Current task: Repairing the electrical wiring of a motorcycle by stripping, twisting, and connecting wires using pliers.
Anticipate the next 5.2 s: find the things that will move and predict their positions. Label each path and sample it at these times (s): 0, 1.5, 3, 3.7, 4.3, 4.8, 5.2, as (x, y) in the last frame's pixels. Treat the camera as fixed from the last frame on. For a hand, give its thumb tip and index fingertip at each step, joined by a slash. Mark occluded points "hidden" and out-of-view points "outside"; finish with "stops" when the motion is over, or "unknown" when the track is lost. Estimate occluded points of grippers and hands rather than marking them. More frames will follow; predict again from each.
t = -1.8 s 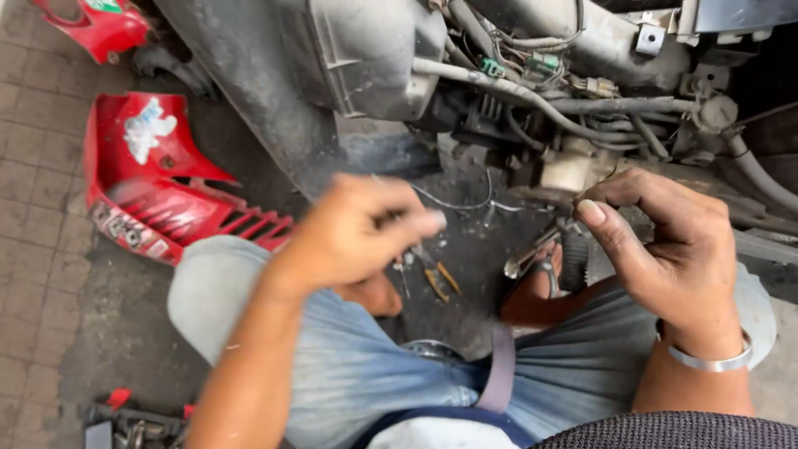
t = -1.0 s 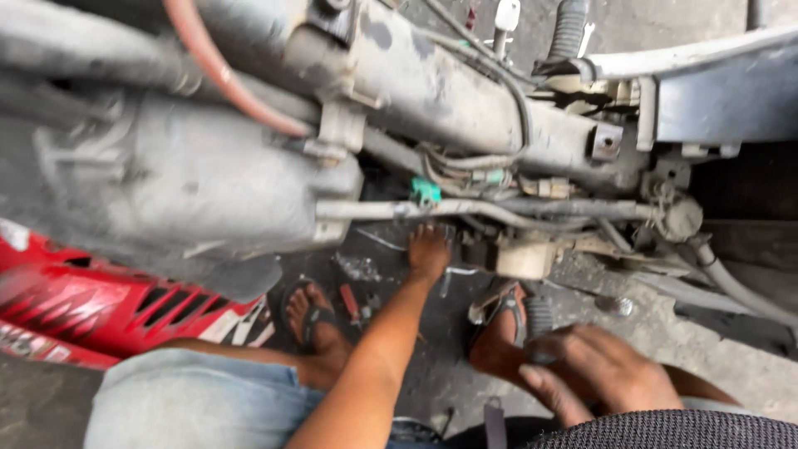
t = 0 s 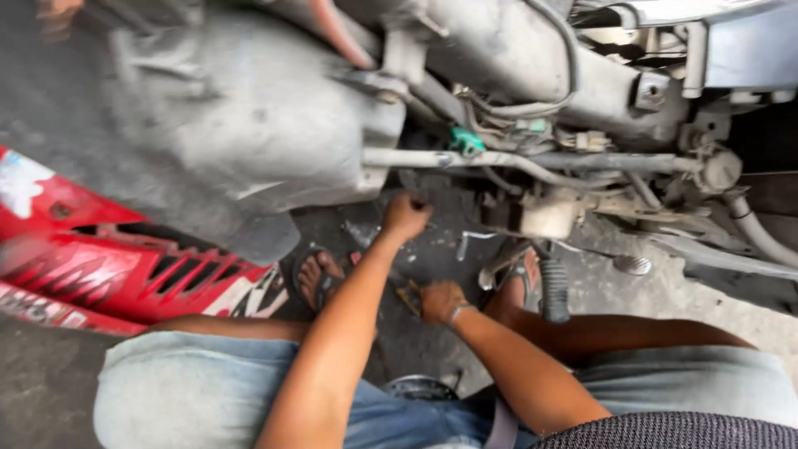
yellow-handled cutting pliers: (411, 297) outside outside outside outside (522, 437) (531, 409)
left hand: (432, 209)/(428, 207) outside outside outside unknown
right hand: (423, 312)/(429, 307) (525, 442)/(501, 418) outside/(482, 429) outside unknown

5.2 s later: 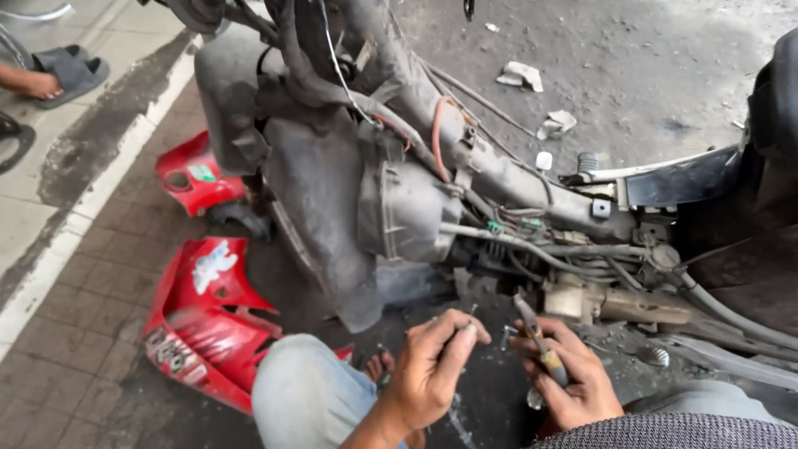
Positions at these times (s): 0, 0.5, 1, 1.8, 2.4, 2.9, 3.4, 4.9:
yellow-handled cutting pliers: (540, 342) (533, 352) (535, 363) (541, 366) (548, 376) (551, 379) (548, 354) (555, 365)
short piece of white wire: (456, 405) (474, 347) (449, 328) (479, 334) (513, 396) (505, 424) (543, 421) (531, 347)
left hand: (470, 330)/(485, 344) (486, 350)/(490, 342) (487, 359)/(501, 345) (495, 358)/(497, 349) (506, 376)/(506, 383) (516, 373)/(518, 398) (521, 352)/(527, 376) (525, 362)/(527, 350)
right hand: (530, 362)/(512, 344) (558, 369)/(542, 351) (551, 370)/(549, 357) (556, 369)/(563, 372) (565, 380)/(559, 373) (556, 371)/(546, 379) (516, 384)/(517, 365) (544, 369)/(529, 370)

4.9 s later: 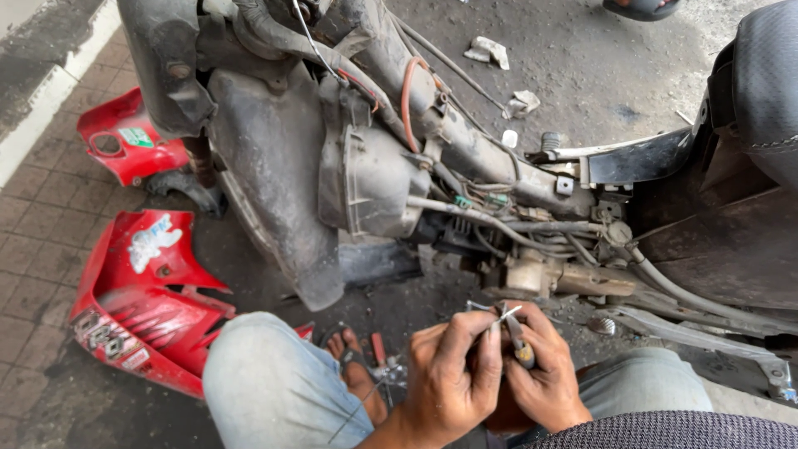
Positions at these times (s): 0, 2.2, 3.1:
yellow-handled cutting pliers: (517, 337) (491, 305) (500, 317)
left hand: (493, 334)/(494, 322) (466, 285)/(470, 265) (489, 303)/(461, 288)
right hand: (506, 341)/(493, 342) (493, 315)/(483, 321) (494, 332)/(491, 341)

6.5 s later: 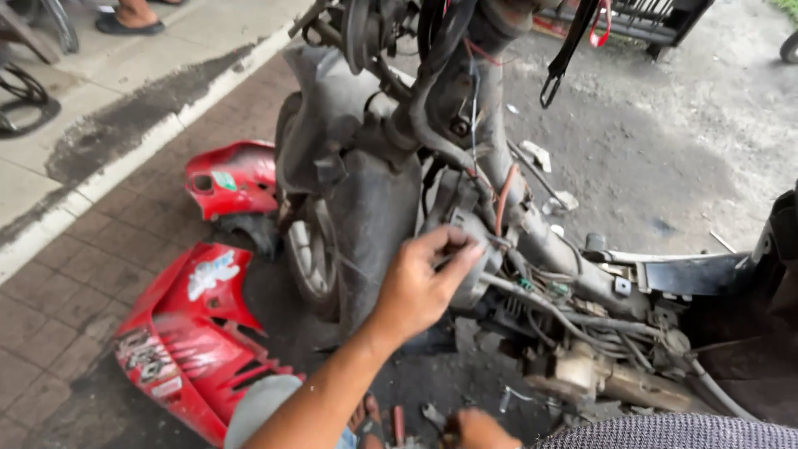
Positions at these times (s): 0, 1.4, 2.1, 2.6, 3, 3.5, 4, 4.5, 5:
short piece of white wire: (451, 254) (380, 259) (385, 270) (377, 271) (371, 273) (382, 271) (372, 271) (372, 271) (383, 273)
left hand: (476, 251)/(477, 253) (477, 197)/(481, 204) (476, 195)/(477, 201) (474, 195)/(476, 204) (466, 198)/(470, 200) (465, 199)/(468, 201) stops

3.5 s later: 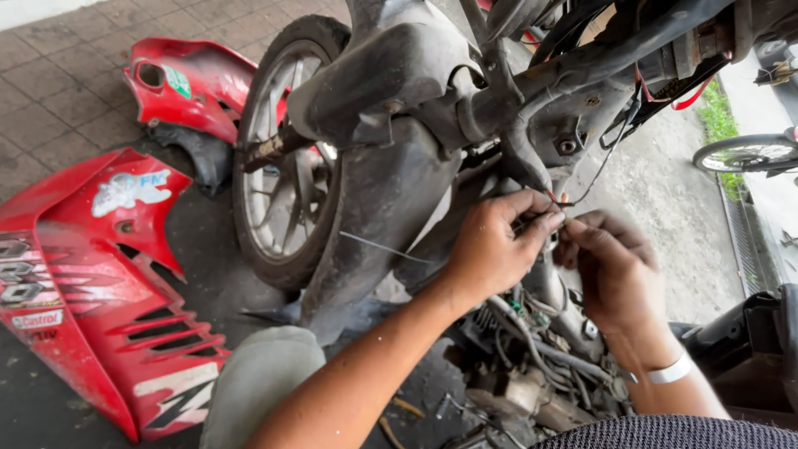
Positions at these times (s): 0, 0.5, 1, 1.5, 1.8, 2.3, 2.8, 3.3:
short piece of white wire: (418, 259) (411, 258) (408, 257) (415, 261) (409, 257) (412, 262) (413, 261) (410, 281)
right hand: (569, 224)/(573, 237) (567, 224)/(569, 223) (571, 231)/(595, 208) (576, 227)/(570, 242) (566, 232)/(588, 217) (571, 224)/(558, 229) (567, 222)/(571, 222) (583, 228)/(575, 233)

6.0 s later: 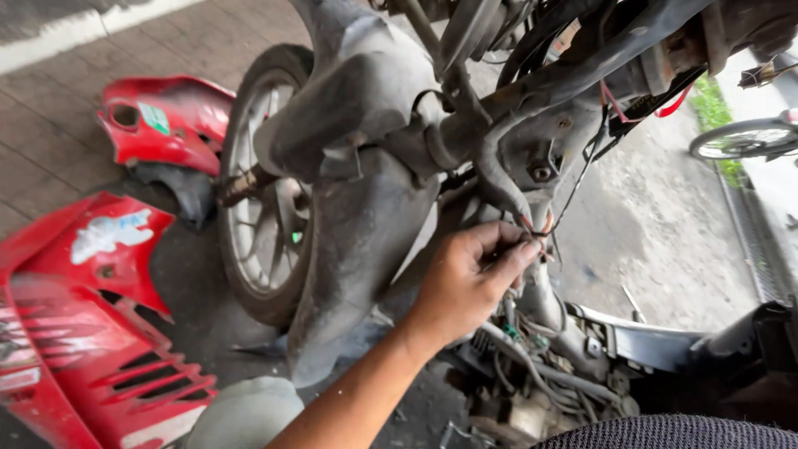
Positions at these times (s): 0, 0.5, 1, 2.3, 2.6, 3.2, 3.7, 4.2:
yellow-handled cutting pliers: hidden (578, 344) (583, 274) (534, 383) hidden hidden hidden hidden
short piece of white wire: (530, 249) (529, 252) (523, 250) (517, 251) (521, 256) (529, 263) (497, 344) (497, 294)
left hand: (537, 246)/(539, 253) (533, 246)/(536, 261) (525, 250)/(525, 266) (519, 253)/(528, 254) (557, 258)/(548, 255) (537, 258)/(538, 250) (547, 253)/(535, 263) (523, 246)/(518, 257)

